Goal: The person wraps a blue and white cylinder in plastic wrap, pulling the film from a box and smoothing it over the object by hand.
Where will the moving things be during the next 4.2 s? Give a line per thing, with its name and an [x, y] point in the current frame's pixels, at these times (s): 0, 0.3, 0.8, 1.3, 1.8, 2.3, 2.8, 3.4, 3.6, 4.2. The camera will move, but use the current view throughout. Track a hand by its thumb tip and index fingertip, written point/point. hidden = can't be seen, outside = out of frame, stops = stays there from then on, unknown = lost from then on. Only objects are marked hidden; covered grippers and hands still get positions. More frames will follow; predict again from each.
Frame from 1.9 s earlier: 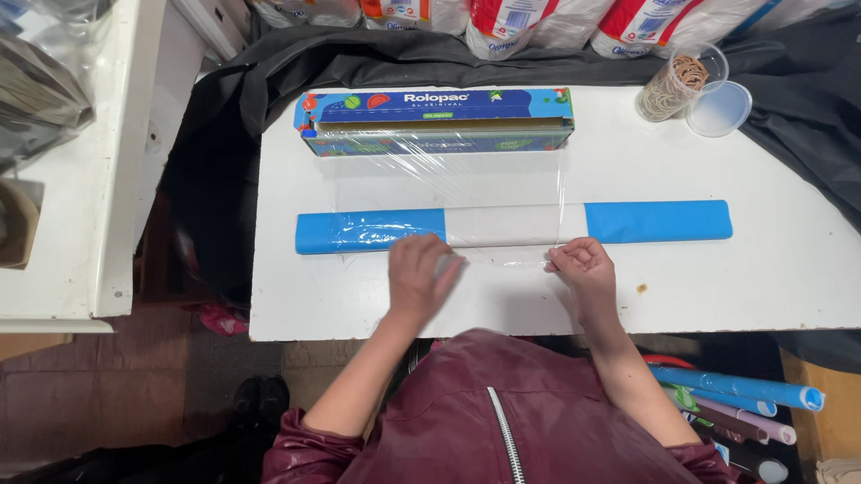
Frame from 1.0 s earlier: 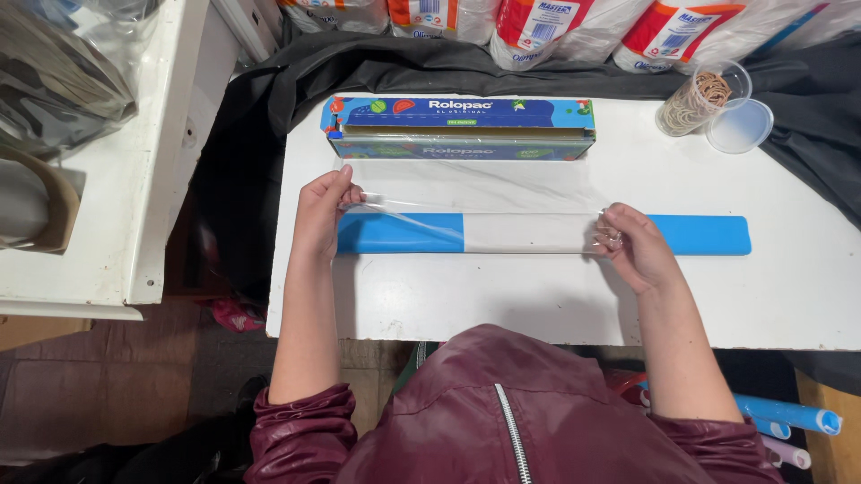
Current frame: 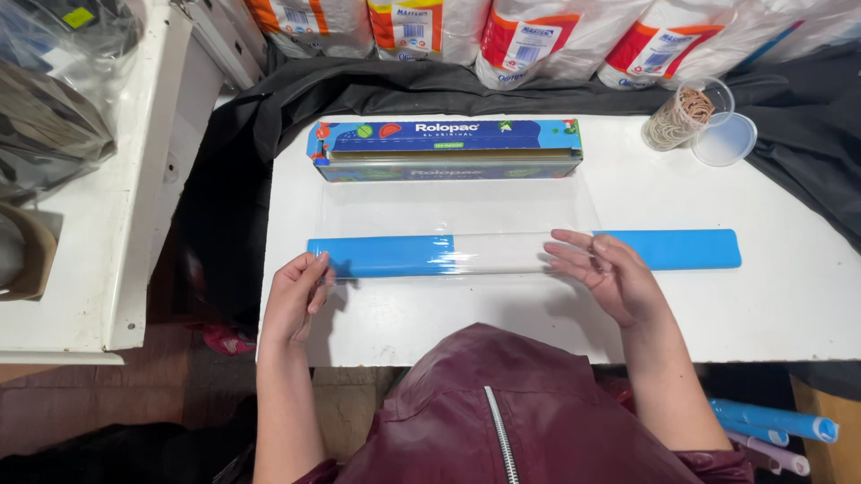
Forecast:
left hand: [324, 253]/[322, 274] [377, 272]/[360, 271] [516, 270]/[523, 275] [500, 300]/[503, 304] [527, 289]/[526, 283] [520, 289]/[521, 292] [518, 325]/[515, 328] [354, 272]/[341, 275] [350, 208]/[315, 206] [323, 207]/[328, 236]
right hand: [594, 249]/[610, 275] [573, 264]/[581, 287] [577, 266]/[584, 288] [576, 264]/[578, 278] [579, 263]/[580, 278] [580, 262]/[584, 283] [582, 260]/[586, 278] [577, 262]/[585, 283] [579, 263]/[590, 287] [603, 234]/[617, 263]

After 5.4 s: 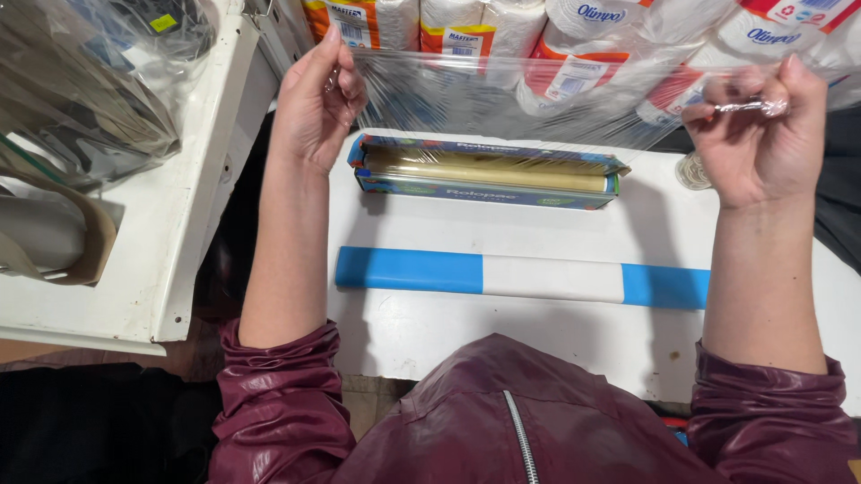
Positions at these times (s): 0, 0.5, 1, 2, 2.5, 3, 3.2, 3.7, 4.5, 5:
blue and white paper cylinder: [552, 278] [552, 278] [552, 278] [552, 278] [552, 278] [552, 278] [557, 278] [589, 273] stops
clear plastic wrap sheet: [518, 97] [523, 73] [540, 149] [488, 328] [483, 308] [477, 298] [477, 299] [481, 300] [481, 293] [478, 291]
left hand: [337, 30]/[346, 64] outside [276, 126]/[289, 179] [338, 394]/[343, 421] [362, 396]/[363, 414] [361, 396]/[366, 406] [364, 397]/[367, 407] [359, 398]/[362, 411] [363, 401]/[367, 400] [360, 401]/[363, 401]
right hand: [788, 60]/[780, 112] outside outside [680, 465]/outside [600, 430]/[597, 455] [650, 355]/[647, 341] [620, 313]/[630, 263] [648, 303]/[653, 259] [581, 333]/[594, 316] [607, 310]/[618, 298]

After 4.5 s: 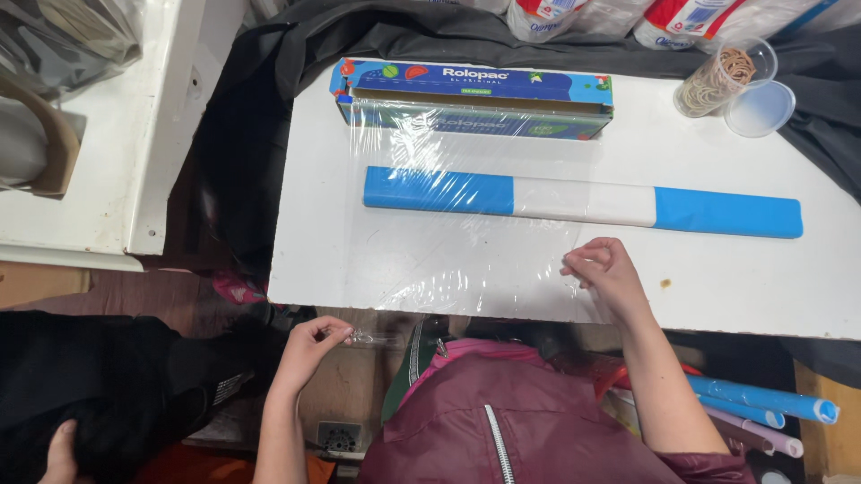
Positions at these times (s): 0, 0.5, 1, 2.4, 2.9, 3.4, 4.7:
left hand: [351, 333]/[356, 333] [349, 333]/[352, 334] [348, 339]/[344, 349] [337, 281]/[349, 283] [444, 151]/[431, 115] [458, 127]/[443, 92] [367, 94]/[369, 86]
right hand: [568, 262]/[583, 247] [595, 238]/[607, 229] [550, 317]/[548, 315] [650, 277]/[640, 276] [564, 143]/[560, 127] [546, 117]/[548, 108] [584, 96]/[579, 96]

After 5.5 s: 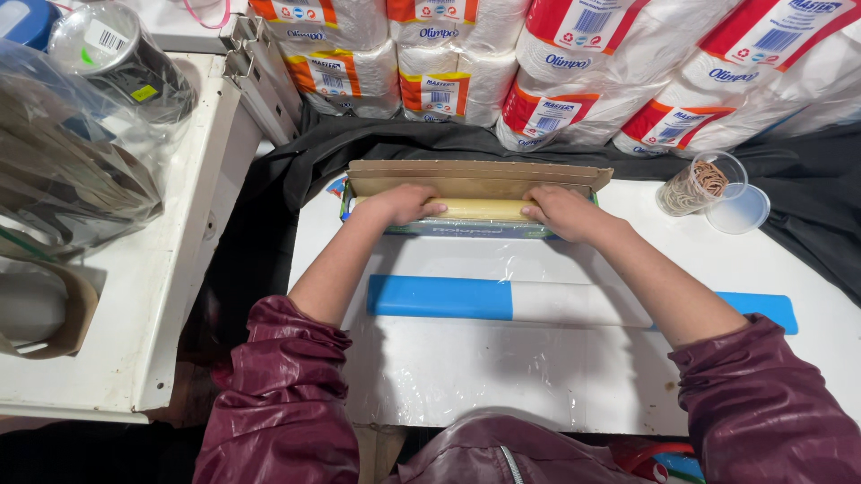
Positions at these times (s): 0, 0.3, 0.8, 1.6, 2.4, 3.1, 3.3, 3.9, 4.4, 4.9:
yellowish plastic wrap roll: [480, 210] [476, 209] [474, 208] [472, 207] [469, 208] [472, 211] [477, 210] [479, 212] [484, 206] [478, 193]
left hand: [447, 205]/[440, 203] [448, 216]/[439, 202] [445, 215]/[455, 190] [449, 217]/[445, 197] [448, 210]/[430, 196] [452, 227]/[433, 202] [453, 225]/[433, 201] [426, 192]/[426, 190] [395, 169]/[404, 190] [385, 202]/[381, 169]
right hand: [522, 206]/[525, 203] [518, 208]/[522, 205] [510, 209]/[515, 202] [490, 218]/[491, 194] [482, 217]/[483, 206] [484, 244]/[492, 208] [484, 243]/[488, 199] [485, 236]/[489, 201] [493, 237]/[496, 190] [494, 211]/[498, 183]

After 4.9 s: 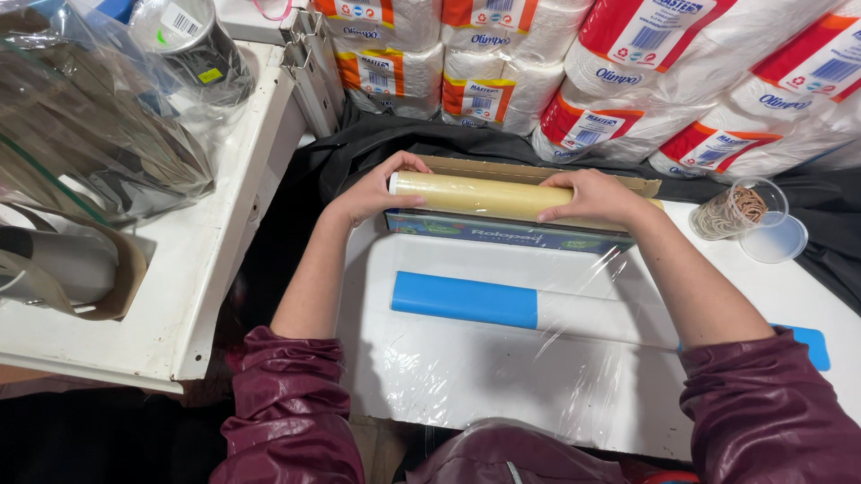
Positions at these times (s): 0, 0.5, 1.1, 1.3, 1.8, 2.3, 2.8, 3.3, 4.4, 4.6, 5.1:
left hand: [429, 202]/[426, 169] [432, 188]/[427, 166] [459, 202]/[456, 179] [475, 217]/[476, 180] [476, 209]/[474, 181] [476, 213]/[479, 174] [465, 216]/[471, 173] [466, 202]/[473, 166] [394, 172]/[384, 164] [394, 169]/[385, 163] [400, 176]/[389, 164]
right hand: [534, 220]/[539, 192] [550, 229]/[553, 188] [549, 223]/[547, 203] [549, 225]/[547, 205] [560, 234]/[562, 189] [560, 232]/[563, 187] [573, 229]/[573, 190] [564, 227]/[564, 183] [565, 219]/[560, 191] stops

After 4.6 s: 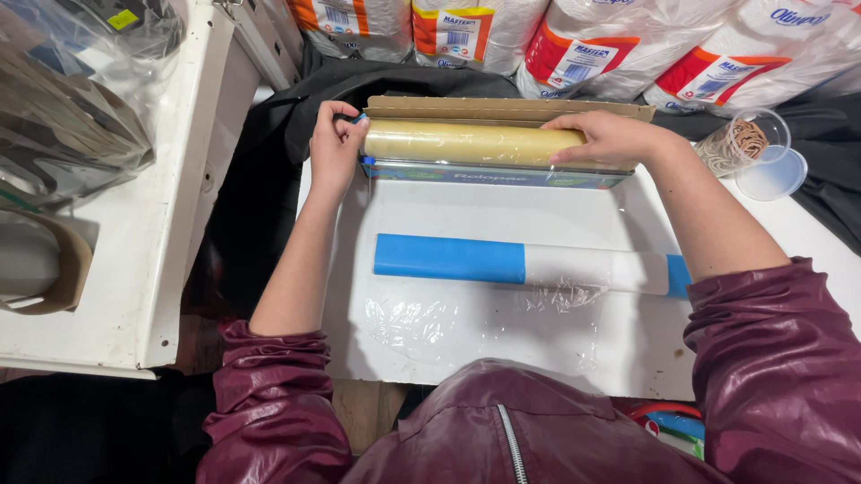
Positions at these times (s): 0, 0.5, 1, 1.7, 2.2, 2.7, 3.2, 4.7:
clear plastic wrap sheet: [487, 285] [487, 285] [487, 285] [487, 283] [488, 286] [491, 272] [494, 265] [498, 263]
left hand: [364, 120]/[353, 113] [372, 127]/[359, 115] [377, 137]/[365, 130] [383, 178]/[362, 179] [385, 187]/[371, 177] [385, 187]/[373, 178] [392, 222]/[376, 194] [379, 308]/[354, 279]
right hand: [552, 164]/[545, 136] [549, 164]/[542, 135] [547, 164]/[536, 140] [545, 165]/[535, 146] [542, 171]/[533, 150] [610, 165]/[600, 155] [606, 234]/[640, 229] [597, 349]/[620, 344]

